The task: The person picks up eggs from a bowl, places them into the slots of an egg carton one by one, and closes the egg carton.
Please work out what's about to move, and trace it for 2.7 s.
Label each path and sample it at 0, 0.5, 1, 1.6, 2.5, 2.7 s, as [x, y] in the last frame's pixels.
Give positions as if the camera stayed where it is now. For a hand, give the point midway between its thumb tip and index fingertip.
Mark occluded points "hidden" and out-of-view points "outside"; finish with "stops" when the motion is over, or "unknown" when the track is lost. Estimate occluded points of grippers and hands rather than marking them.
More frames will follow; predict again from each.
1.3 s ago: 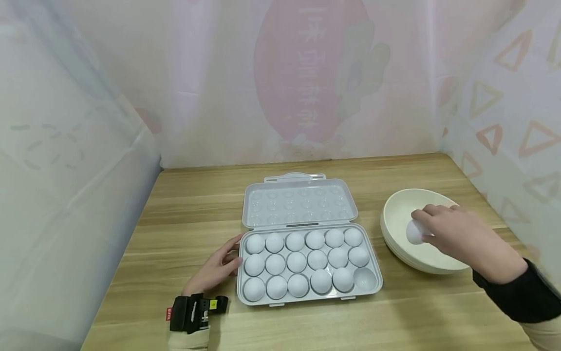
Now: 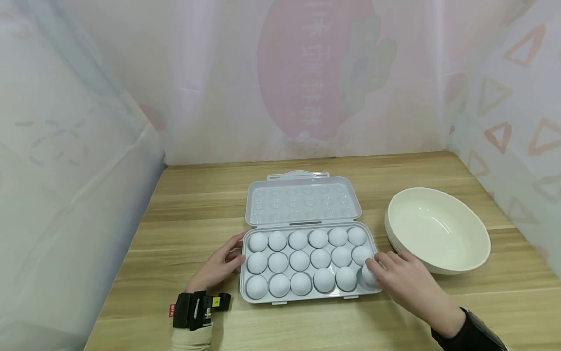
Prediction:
left hand: [241, 243] [241, 243] [239, 240] [231, 218] [239, 191] [239, 190]
right hand: [367, 266] [361, 271] [363, 274] [375, 280] [400, 294] [399, 294]

